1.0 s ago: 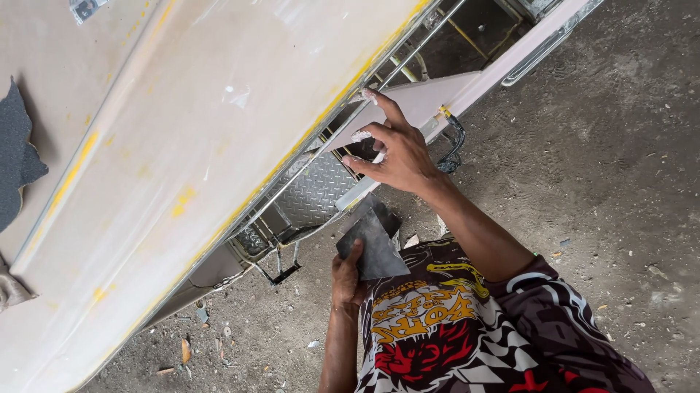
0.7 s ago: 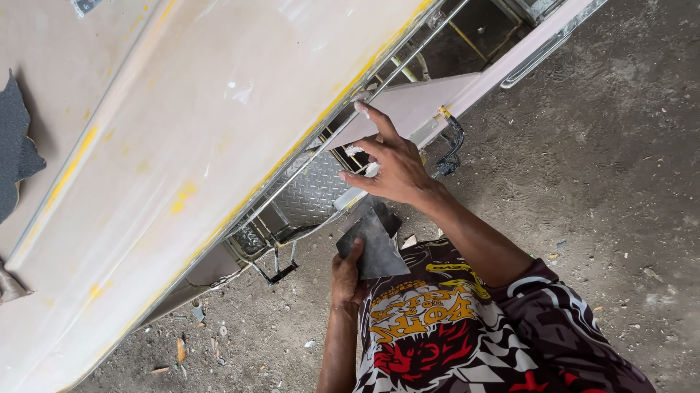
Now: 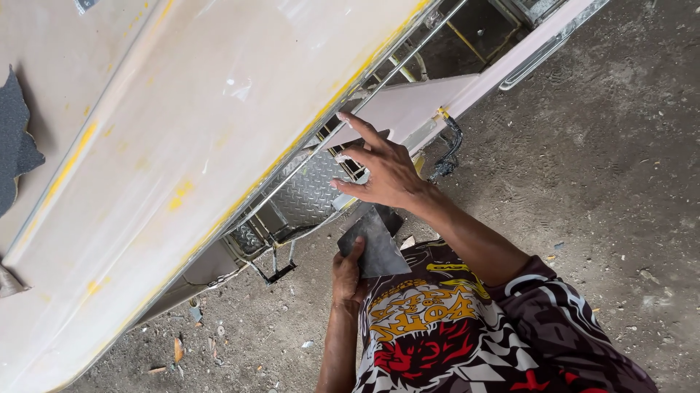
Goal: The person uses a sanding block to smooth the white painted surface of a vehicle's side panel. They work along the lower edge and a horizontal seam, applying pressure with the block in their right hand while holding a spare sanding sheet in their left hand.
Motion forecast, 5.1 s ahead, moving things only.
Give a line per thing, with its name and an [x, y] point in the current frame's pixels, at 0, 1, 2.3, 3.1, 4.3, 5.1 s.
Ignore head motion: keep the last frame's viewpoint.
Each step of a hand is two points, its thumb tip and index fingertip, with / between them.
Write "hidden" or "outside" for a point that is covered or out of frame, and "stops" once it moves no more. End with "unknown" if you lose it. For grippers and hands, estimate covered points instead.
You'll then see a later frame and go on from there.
plain metal putty spreader: [374, 248] [375, 250] [361, 264] [329, 342] outside outside
metal scraper with black grip: [383, 216] [380, 218] [351, 233] [318, 313] [424, 339] outside
left hand: [360, 239]/[367, 238] [361, 247]/[368, 246] [339, 264]/[352, 255] [308, 344]/[315, 328] outside/[394, 376] outside
right hand: [337, 184]/[346, 154] [356, 176]/[365, 149] [388, 310]/[362, 238] outside/[350, 348] [458, 335]/[427, 331] outside

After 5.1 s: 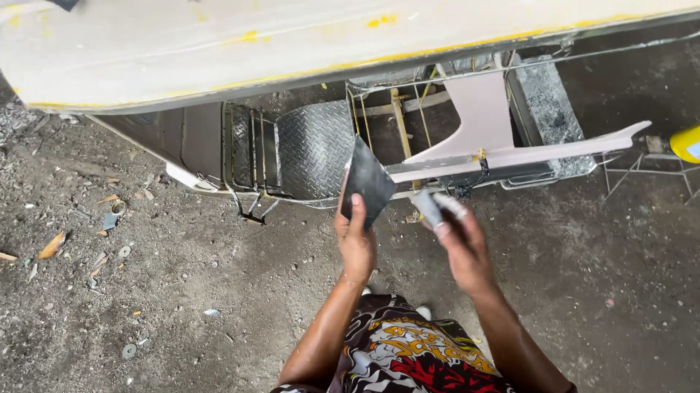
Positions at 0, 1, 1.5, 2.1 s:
plain metal putty spreader: [366, 183] [352, 229] [337, 171] [341, 192]
metal scraper with black grip: [429, 206] [386, 197] [393, 190] [410, 172]
left hand: [356, 196]/[361, 177] [355, 185]/[361, 207] [342, 200]/[356, 159] [350, 213]/[360, 178]
right hand: [443, 227]/[432, 199] [381, 235]/[373, 215] [383, 207]/[388, 184] [396, 184]/[403, 168]

